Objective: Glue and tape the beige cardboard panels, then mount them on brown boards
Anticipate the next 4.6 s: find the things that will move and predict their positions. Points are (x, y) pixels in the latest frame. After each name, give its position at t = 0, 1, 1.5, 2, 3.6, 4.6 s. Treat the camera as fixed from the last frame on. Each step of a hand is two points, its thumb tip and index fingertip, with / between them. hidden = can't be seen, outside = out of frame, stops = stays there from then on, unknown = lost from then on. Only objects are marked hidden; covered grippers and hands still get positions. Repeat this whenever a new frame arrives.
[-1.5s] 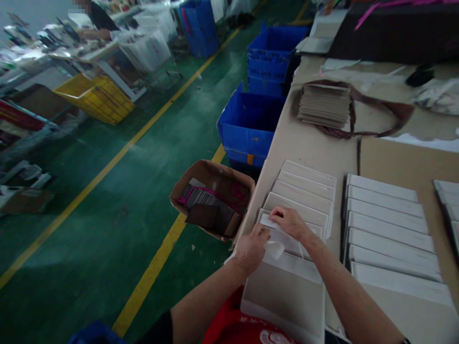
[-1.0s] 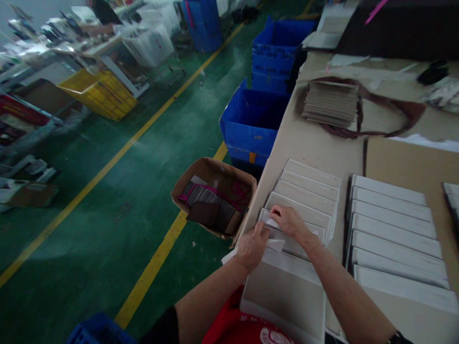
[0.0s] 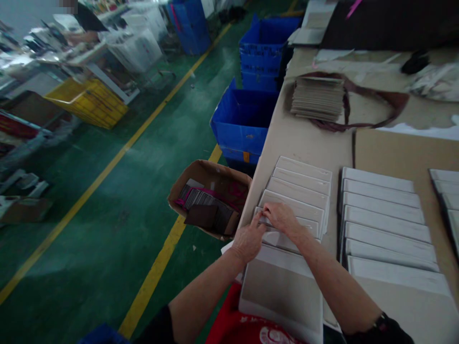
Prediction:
white tape strip: (283, 226) (287, 220) stops
bunch of white tape strips: (247, 244) (258, 238) (258, 237) (248, 229) (241, 247) (266, 244)
left hand: (260, 236)/(263, 232) (257, 235)/(261, 232) (257, 235)/(261, 232) (254, 226)/(251, 227) unknown
right hand: (263, 211)/(265, 214) (308, 223)/(309, 220) (320, 223)/(321, 220) (306, 225)/(302, 222) (265, 227)/(259, 227) (281, 227)/(280, 227)

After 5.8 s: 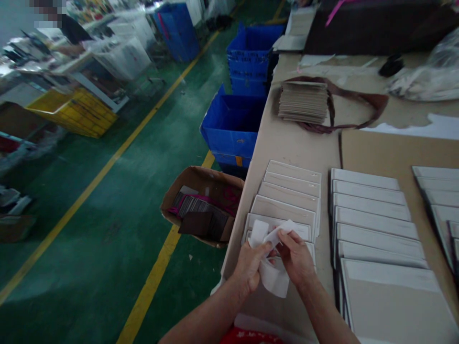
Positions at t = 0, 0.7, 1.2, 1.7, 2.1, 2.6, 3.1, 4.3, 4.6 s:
white tape strip: (276, 241) (311, 241) (283, 216) (279, 215) (279, 214) (280, 214) (280, 213) (282, 208) (282, 207)
bunch of white tape strips: (261, 253) (242, 250) (249, 240) (248, 237) (249, 236) (249, 235) (249, 234) (250, 227) (250, 226)
left hand: (274, 244)/(268, 239) (256, 237)/(249, 236) (258, 228)/(263, 225) (260, 223)/(261, 223) (259, 222)/(262, 221) stops
right hand: (282, 232)/(280, 232) (295, 212)/(293, 212) (270, 204)/(272, 208) (266, 201)/(267, 205) (266, 201)/(267, 206) (266, 200)/(266, 205) (264, 200)/(265, 204) (307, 215)/(309, 212) (299, 213)/(300, 207)

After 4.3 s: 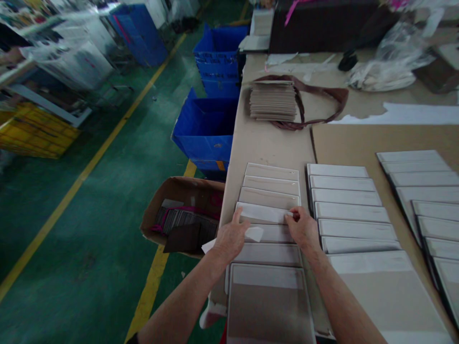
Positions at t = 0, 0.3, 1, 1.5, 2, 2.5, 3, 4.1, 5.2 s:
white tape strip: hidden hidden hidden (255, 244) (262, 242) (270, 233) (287, 231) (270, 213) (270, 202)
bunch of white tape strips: (233, 240) (233, 239) (241, 254) (250, 259) (254, 254) (254, 252) (246, 252) (244, 241) (244, 241)
left hand: (240, 233)/(246, 230) (239, 234)/(246, 229) (260, 240)/(254, 234) (259, 236)/(262, 242) (263, 233)/(256, 229) (268, 238)/(262, 232) (255, 233)/(249, 234) (250, 216)/(251, 216) (248, 216)/(251, 212)
right hand: (290, 216)/(292, 213) (282, 217)/(282, 210) (271, 228)/(269, 237) (264, 227)/(264, 235) (266, 230)/(264, 230) (277, 223)/(281, 228) (305, 209)/(308, 210) (258, 202)/(258, 204) (264, 194)/(267, 200)

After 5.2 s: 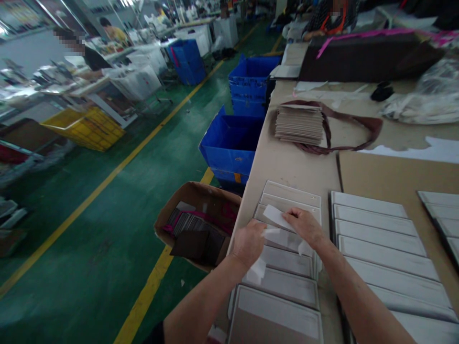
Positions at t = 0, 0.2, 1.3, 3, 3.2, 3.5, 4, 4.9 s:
white tape strip: hidden hidden hidden hidden hidden hidden (278, 253) (326, 234)
bunch of white tape strips: (256, 262) (258, 261) (254, 261) (247, 256) (246, 254) (258, 252) (275, 272) hidden
left hand: (263, 235)/(267, 231) (263, 230)/(265, 231) (261, 233)/(266, 226) (263, 227)/(266, 226) (262, 225)/(265, 223) (282, 234)/(275, 233) (285, 237)/(285, 242) unknown
right hand: (283, 215)/(284, 222) (276, 212)/(278, 218) (274, 210)/(275, 214) (301, 219)/(297, 219) (328, 228)/(328, 226) (298, 231)/(294, 239) (298, 230)/(294, 236) (323, 212)/(324, 221)

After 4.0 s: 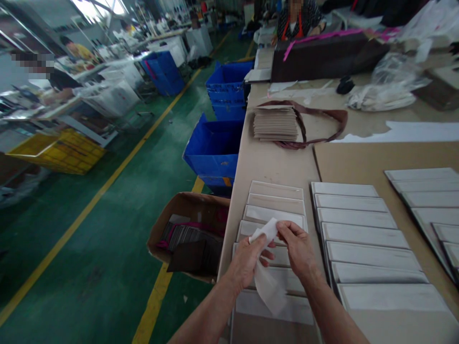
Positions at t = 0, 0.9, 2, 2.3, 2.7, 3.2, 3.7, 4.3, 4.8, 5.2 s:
white tape strip: (264, 250) (306, 224) (291, 209) (275, 205) (272, 203) (272, 204) (272, 203) (271, 203) (271, 203) (276, 202)
bunch of white tape strips: (263, 269) hidden (244, 230) (246, 227) (243, 230) (242, 229) stops
right hand: (279, 225)/(278, 231) (300, 204)/(304, 212) (286, 202)/(289, 207) (269, 198)/(270, 203) (265, 197)/(267, 201) (264, 196)/(266, 200) (263, 195)/(264, 199) (263, 196)/(265, 200) (263, 196)/(265, 200) (298, 202)/(297, 202)

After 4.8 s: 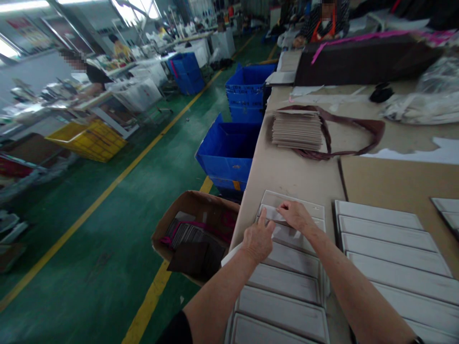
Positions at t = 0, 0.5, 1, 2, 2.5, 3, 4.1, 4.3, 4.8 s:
white tape strip: hidden hidden hidden hidden hidden (281, 266) (327, 222) (312, 210) (291, 204)
bunch of white tape strips: (250, 244) (248, 242) (250, 240) (253, 240) (264, 284) (272, 301) (257, 255) (255, 250) (254, 249)
left hand: (270, 238)/(271, 228) (267, 237)/(272, 227) (267, 235)/(271, 227) (266, 234)/(271, 226) (284, 248)/(272, 231) (297, 276)/(291, 267) unknown
right hand: (277, 209)/(278, 213) (318, 222)/(317, 222) (319, 222)/(320, 218) (309, 219)/(307, 218) (307, 246)/(301, 259) (292, 252)/(293, 260) (321, 206)/(321, 211) (302, 198)/(302, 202) (279, 197)/(282, 202)

